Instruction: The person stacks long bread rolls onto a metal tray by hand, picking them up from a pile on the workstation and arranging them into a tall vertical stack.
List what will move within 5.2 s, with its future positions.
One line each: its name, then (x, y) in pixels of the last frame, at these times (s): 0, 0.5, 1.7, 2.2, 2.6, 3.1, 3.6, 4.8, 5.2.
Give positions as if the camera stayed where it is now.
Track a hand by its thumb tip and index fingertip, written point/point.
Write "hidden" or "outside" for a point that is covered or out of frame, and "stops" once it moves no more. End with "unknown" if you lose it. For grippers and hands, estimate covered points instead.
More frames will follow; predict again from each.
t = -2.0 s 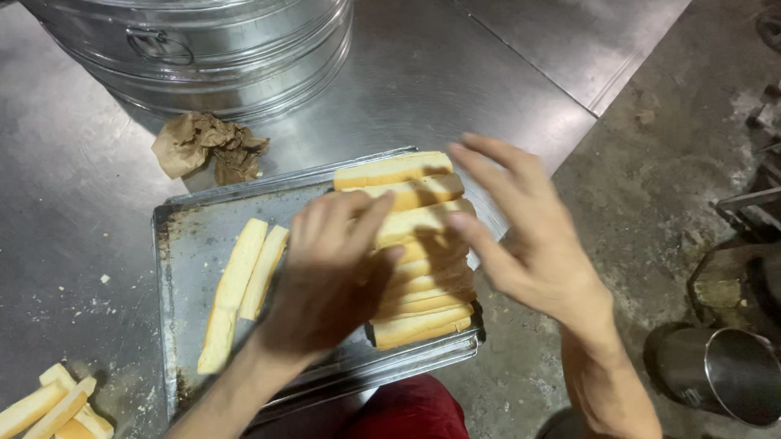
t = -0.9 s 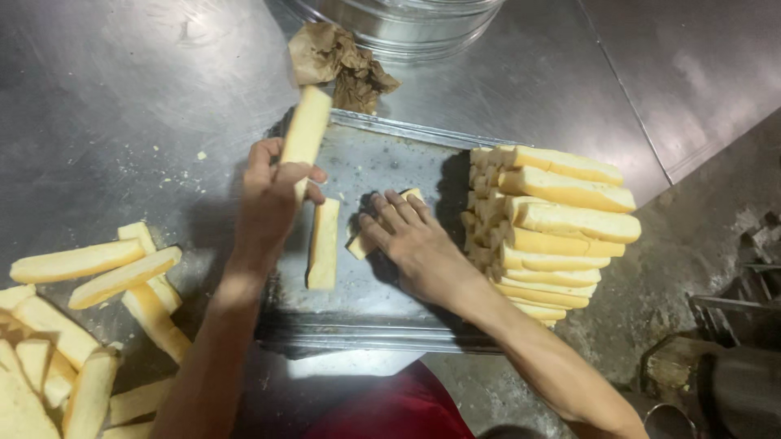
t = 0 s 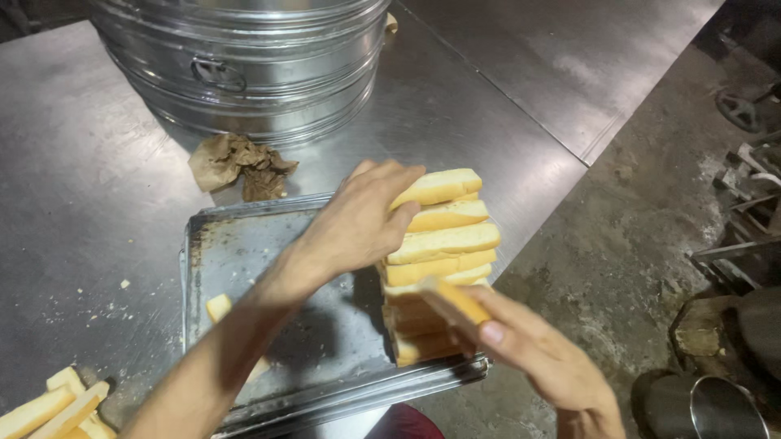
long pale bread roll: (430, 189) (399, 193) (399, 193) (399, 193) (399, 193) hidden hidden hidden hidden
thick pale bread roll: (232, 329) (232, 329) (213, 321) (262, 231) (306, 159) (444, 198) (450, 216) stops
golden-crusted bread roll: (461, 309) (421, 213) (443, 228) stops
left hand: (410, 208)/(415, 170) (354, 181)/(350, 166) (229, 321)/(172, 297) (252, 253)/(251, 230) (302, 187)/(306, 166) (435, 209)/(430, 170) (237, 222)/(250, 209) outside outside
right hand: (482, 328)/(443, 294) (436, 237)/(421, 198) (372, 182)/(368, 144) (575, 192)/(537, 146) (618, 226)/(604, 200) (588, 164)/(566, 132) (382, 200)/(403, 210) (361, 374)/(361, 352) outside

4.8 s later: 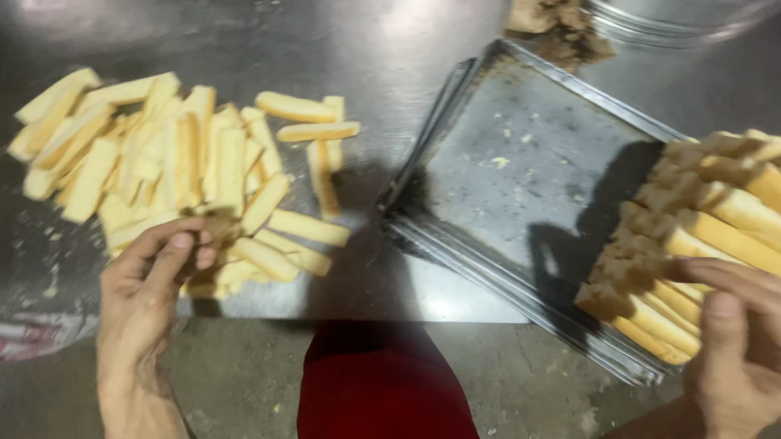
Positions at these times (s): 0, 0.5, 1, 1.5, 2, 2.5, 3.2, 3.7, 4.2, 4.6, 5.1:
bunch of bread rolls: (195, 159) (195, 159) (195, 169) (188, 157) (345, 200) (341, 196) (331, 198) stops
tapered bread roll: hidden hidden hidden hidden hidden hidden (528, 141) (780, 132) outside stops
slim bread roll: hidden hidden hidden hidden hidden hidden (536, 211) (536, 211) (548, 227) (596, 196) (615, 173)
square-ended bread roll: hidden hidden hidden hidden hidden hidden (582, 202) (572, 262) (575, 303) (572, 329) (577, 336)
left hand: (183, 239)/(194, 223) (134, 197)/(100, 180) unknown
right hand: (719, 306)/(693, 287) (299, 262)/(296, 210) (181, 218)/(255, 188) (145, 205)/(210, 157) (341, 230)/(376, 175) (393, 192)/(383, 193) (558, 193)/(559, 190) (560, 238)/(573, 232) (583, 274)/(570, 263) (573, 301)/(558, 299) (576, 313)/(562, 308)

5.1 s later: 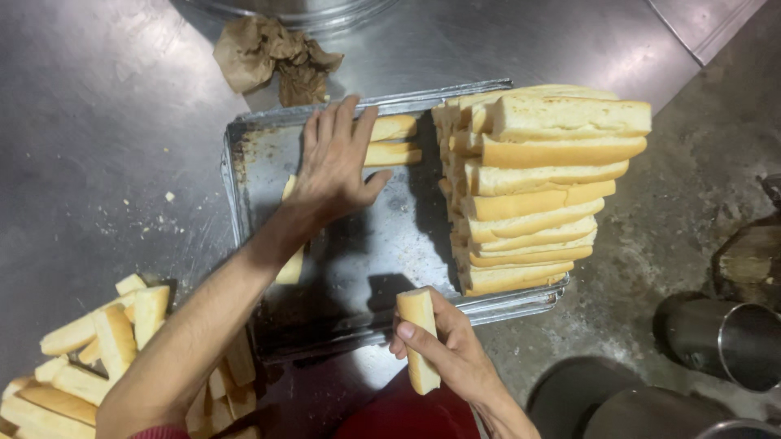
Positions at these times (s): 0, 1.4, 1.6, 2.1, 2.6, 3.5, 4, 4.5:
slim bread roll: (382, 154) (401, 151) (401, 151) (395, 148) stops
long bread roll: (292, 238) (292, 238) (292, 238) (355, 214) (382, 218) (398, 169) stops
square-ended bread roll: (419, 340) (420, 336) (418, 333) (406, 331) (429, 343) (415, 324) (370, 230) (411, 202)
left hand: (384, 166)/(369, 107) (389, 169)/(402, 112) (395, 170)/(400, 108) (330, 236)/(328, 223) (372, 220)/(392, 206) (385, 203)/(382, 196) (346, 220)/(341, 217) (366, 192)/(353, 172)
right hand: (402, 326)/(399, 321) (404, 326)/(400, 321) (401, 324)/(398, 316) (394, 306)/(391, 289) (415, 325)/(409, 308) (428, 282)/(396, 274) (395, 295)/(412, 237) (380, 269)/(391, 225)

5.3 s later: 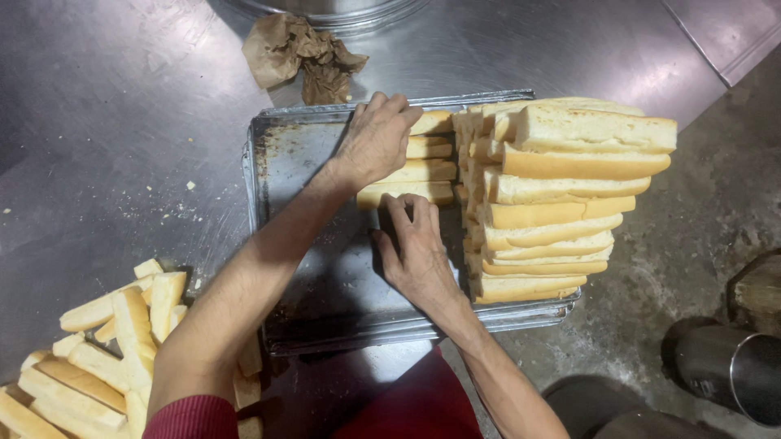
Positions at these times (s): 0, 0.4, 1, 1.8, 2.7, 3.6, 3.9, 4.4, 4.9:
long bread roll: hidden hidden hidden (370, 228) (415, 209) stops
long bread roll: hidden hidden hidden (377, 371) (392, 259) (418, 236) stops
long bread roll: hidden hidden hidden hidden hidden (183, 339) (189, 338) (379, 287) (419, 265)
long bread roll: hidden hidden hidden hidden hidden (146, 348) (145, 325) (205, 327) (392, 311)
left hand: (404, 131)/(416, 111) (417, 146)/(425, 110) (139, 312)/(115, 346) (331, 264)/(342, 245) (377, 294)/(371, 288) (167, 363)/(128, 365) (140, 372)/(124, 369) (183, 345)/(208, 313) (391, 338)/(388, 307)
right hand: (379, 235)/(387, 195) (375, 233)/(384, 195) (191, 350)/(195, 301) (387, 390)/(377, 364) (431, 351)/(424, 321) (197, 384)/(189, 325) (195, 370)/(195, 322) (380, 317)/(378, 279) (449, 387)/(440, 353)

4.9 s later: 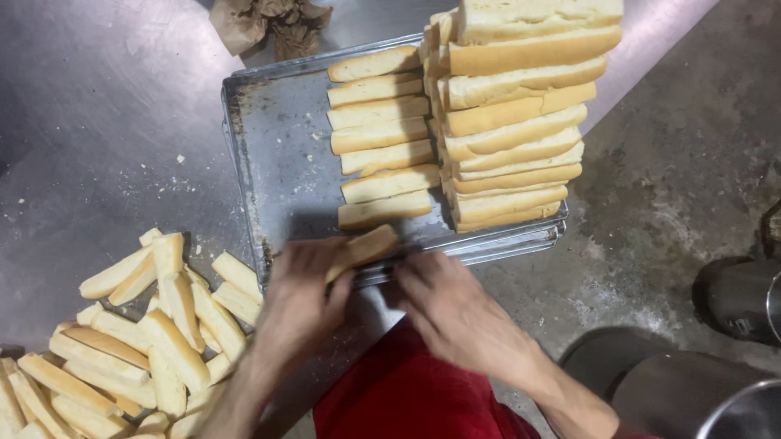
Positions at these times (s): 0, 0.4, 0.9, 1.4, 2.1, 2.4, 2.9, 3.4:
long bread roll: (358, 252) (391, 231) stops
golden-edged bread roll: (116, 273) (116, 273) (116, 273) (116, 273) (86, 244) (25, 207) (345, 60) (353, 43)
pale bread roll: (239, 278) (239, 278) (239, 278) (239, 278) (239, 278) (197, 278) (317, 242) (352, 132)
left hand: (350, 271)/(345, 241) (349, 241)/(331, 203) (343, 232)/(328, 199) (130, 270)/(113, 256) (70, 268)/(71, 257) (15, 234)/(35, 212) (334, 84)/(332, 55) (327, 133)/(343, 108)
right hand: (405, 308)/(393, 275) (432, 310)/(417, 272) (409, 283)/(400, 246) (330, 212)/(339, 164) (200, 284)/(210, 280) (164, 255)/(152, 239) (322, 207)/(315, 198) (369, 124)/(363, 119)

